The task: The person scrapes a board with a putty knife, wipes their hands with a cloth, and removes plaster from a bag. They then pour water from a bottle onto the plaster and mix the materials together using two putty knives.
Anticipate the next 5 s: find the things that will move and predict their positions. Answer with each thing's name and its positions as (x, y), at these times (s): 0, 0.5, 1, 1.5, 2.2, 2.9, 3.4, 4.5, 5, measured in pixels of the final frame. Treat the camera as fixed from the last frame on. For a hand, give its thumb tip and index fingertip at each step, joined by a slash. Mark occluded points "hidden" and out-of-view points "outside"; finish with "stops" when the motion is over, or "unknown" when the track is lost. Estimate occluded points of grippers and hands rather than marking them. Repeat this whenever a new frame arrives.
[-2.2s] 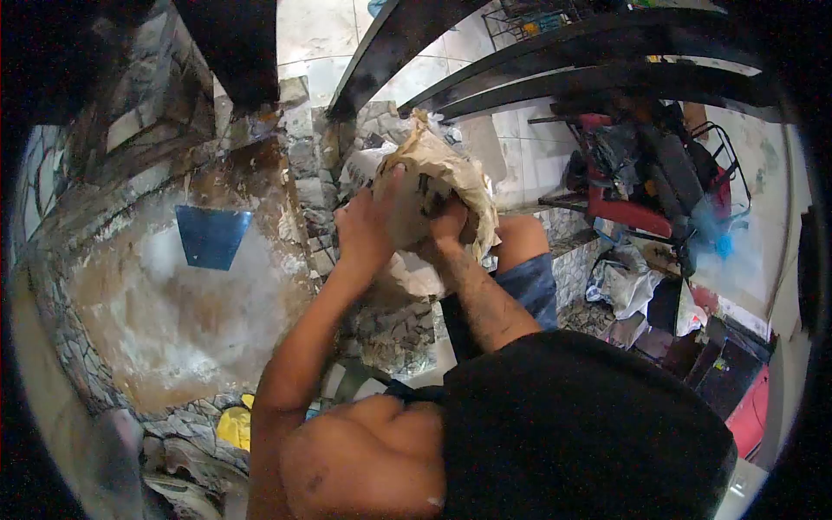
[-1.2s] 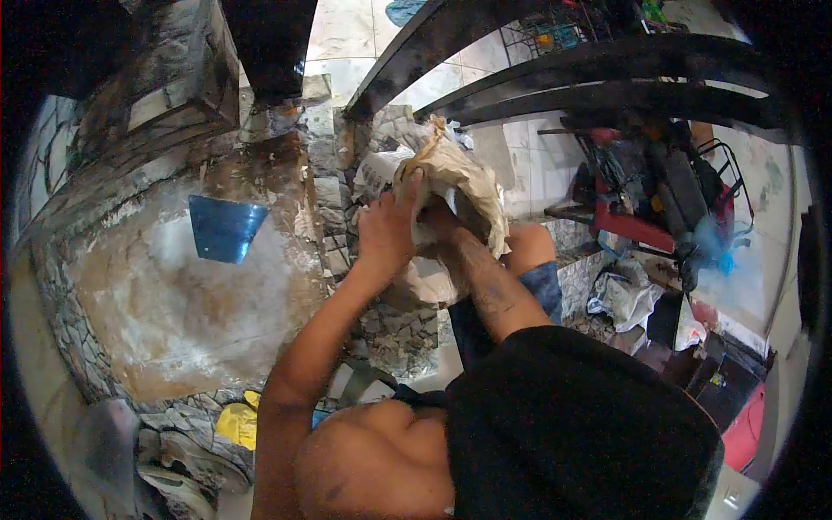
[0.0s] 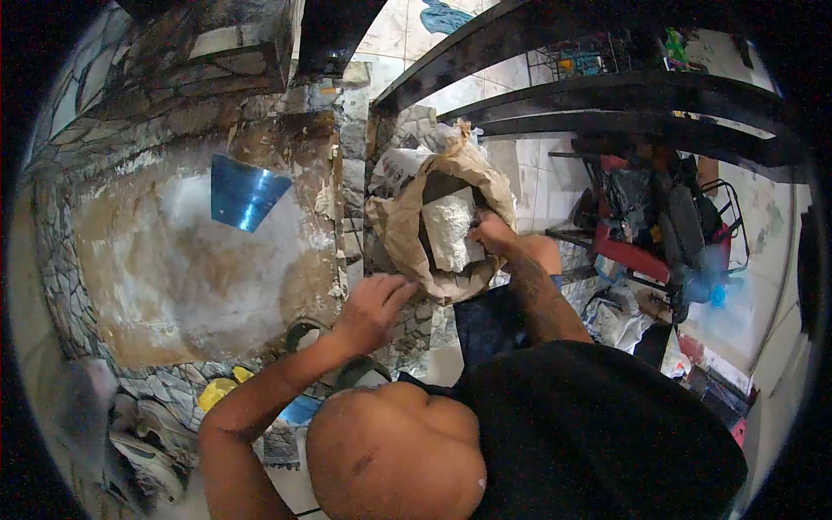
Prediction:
plaster-coated putty knife: (452, 230) (460, 229) (436, 220) (213, 223) (137, 263) (374, 220) (449, 212) (453, 204) (452, 204)
left hand: (391, 309)/(411, 286) (377, 345)/(388, 331) (366, 356)/(377, 337) (365, 355)/(372, 339) (366, 349)/(369, 337) (368, 350)/(378, 330) stops
right hand: (467, 232)/(457, 208) (477, 239)/(462, 211) (451, 213)/(436, 188) (222, 219)/(206, 208) (147, 269)/(137, 252) (382, 229)/(387, 196) (458, 239)/(461, 215) (460, 208)/(469, 203) (460, 205)/(469, 197)

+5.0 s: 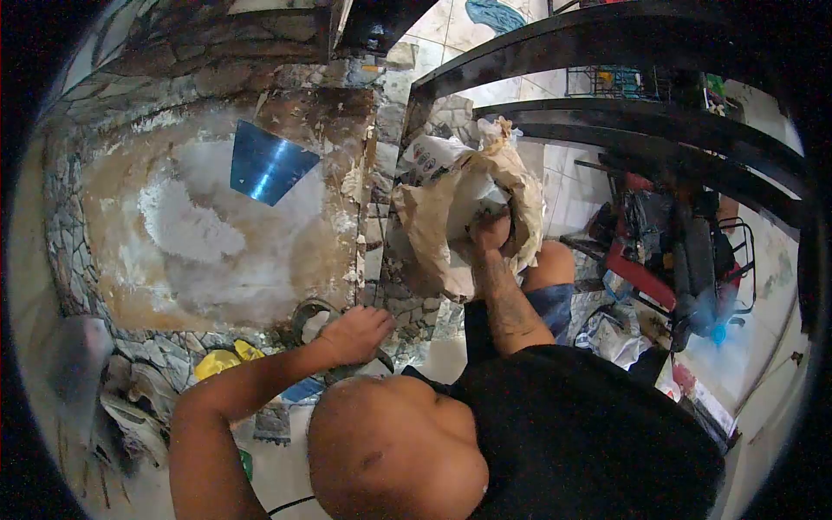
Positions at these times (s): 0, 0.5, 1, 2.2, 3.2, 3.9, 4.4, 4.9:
plaster-coated putty knife: (478, 201) (475, 204) (469, 208) (470, 212) (478, 230) (490, 234) (349, 198) (204, 182)
right hand: (487, 204)/(496, 197) (487, 197)/(496, 188) (485, 194)/(495, 183) (492, 214)/(500, 195) (494, 235)/(487, 205) (510, 241)/(496, 202) (373, 195)/(347, 160) (212, 165)/(202, 138)

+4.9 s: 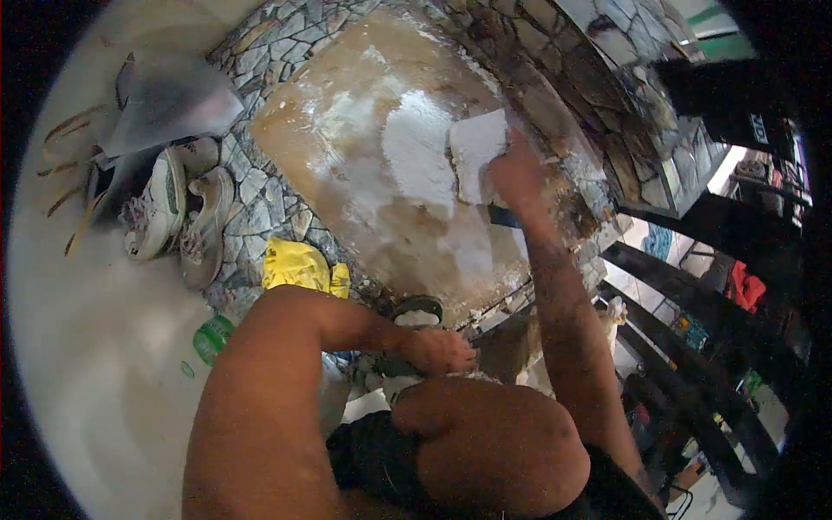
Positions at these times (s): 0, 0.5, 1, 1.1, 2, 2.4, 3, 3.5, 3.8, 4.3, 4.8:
plaster-coated putty knife: (478, 156) (454, 141) (583, 269) (611, 316) (555, 337) (562, 339) (547, 332) (551, 338) (547, 349) (551, 356) (573, 367)
right hand: (501, 159)/(508, 133) (457, 161)/(467, 134) (595, 290)/(610, 272) (611, 330)/(628, 315) (560, 337)/(568, 333) (558, 334)/(565, 331) (558, 322)/(566, 320) (560, 341)/(567, 339) (555, 354)/(566, 348) (560, 361)/(567, 349) (584, 372)/(589, 354)

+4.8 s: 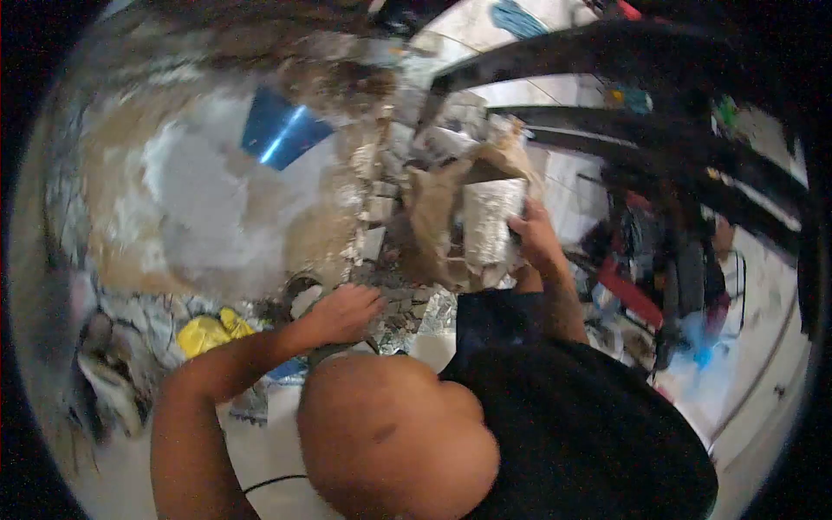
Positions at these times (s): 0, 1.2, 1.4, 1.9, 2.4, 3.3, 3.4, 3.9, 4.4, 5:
plaster-coated putty knife: (494, 224) (169, 166) (169, 160) (400, 151) hidden hidden hidden hidden hidden hidden
blue steel putty knife: (282, 129) (282, 129) (282, 129) (282, 129) (282, 129) (282, 129) (282, 129) (283, 128) (302, 131) (324, 178)
left hand: (364, 321)/(378, 304) (369, 315)/(377, 302) (372, 314)/(379, 299) (368, 323)/(379, 306) (412, 294)/(426, 269) (480, 284)/(476, 252) (442, 296)/(436, 264) (292, 276)/(275, 265) (285, 258)/(273, 252) (211, 246)/(188, 205)
right hand: (510, 220)/(503, 197) (177, 184)/(172, 156) (180, 173)/(176, 151) (423, 164)/(427, 129) (529, 211)/(530, 187) (362, 230)/(336, 217) (325, 180)/(299, 170) (269, 125)/(227, 102) (283, 120)/(256, 101) (291, 158)/(297, 141)

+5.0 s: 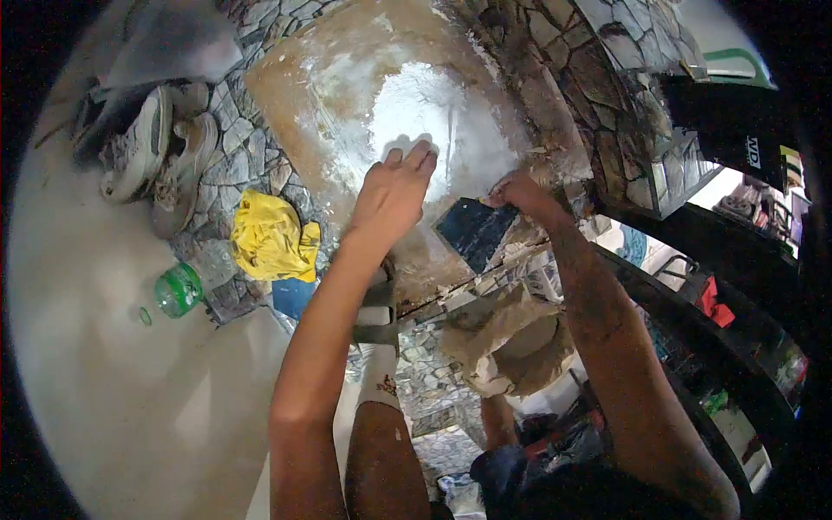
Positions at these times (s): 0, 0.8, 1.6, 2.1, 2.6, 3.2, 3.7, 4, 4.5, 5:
left hand: (406, 193)/(432, 154) (386, 161)/(415, 131) (406, 155)/(411, 139) (413, 161)/(427, 134) (402, 162)/(399, 155) (408, 175)/(417, 158) (432, 181)/(431, 159) (438, 186)/(434, 165) (415, 180)/(411, 167) (408, 163)/(406, 155)

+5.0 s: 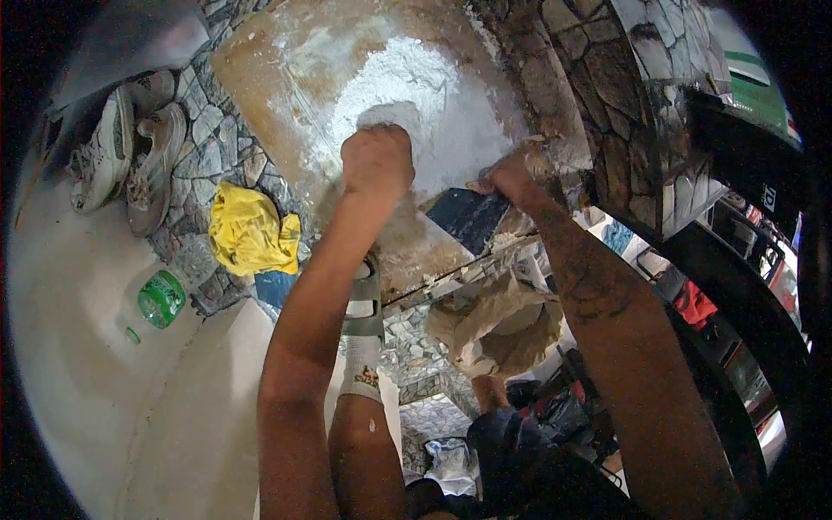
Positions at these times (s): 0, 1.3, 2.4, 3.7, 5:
left hand: (393, 155)/(390, 145) (419, 136)/(415, 117) (431, 155)/(415, 139) (434, 170)/(402, 156) (470, 169)/(433, 118)

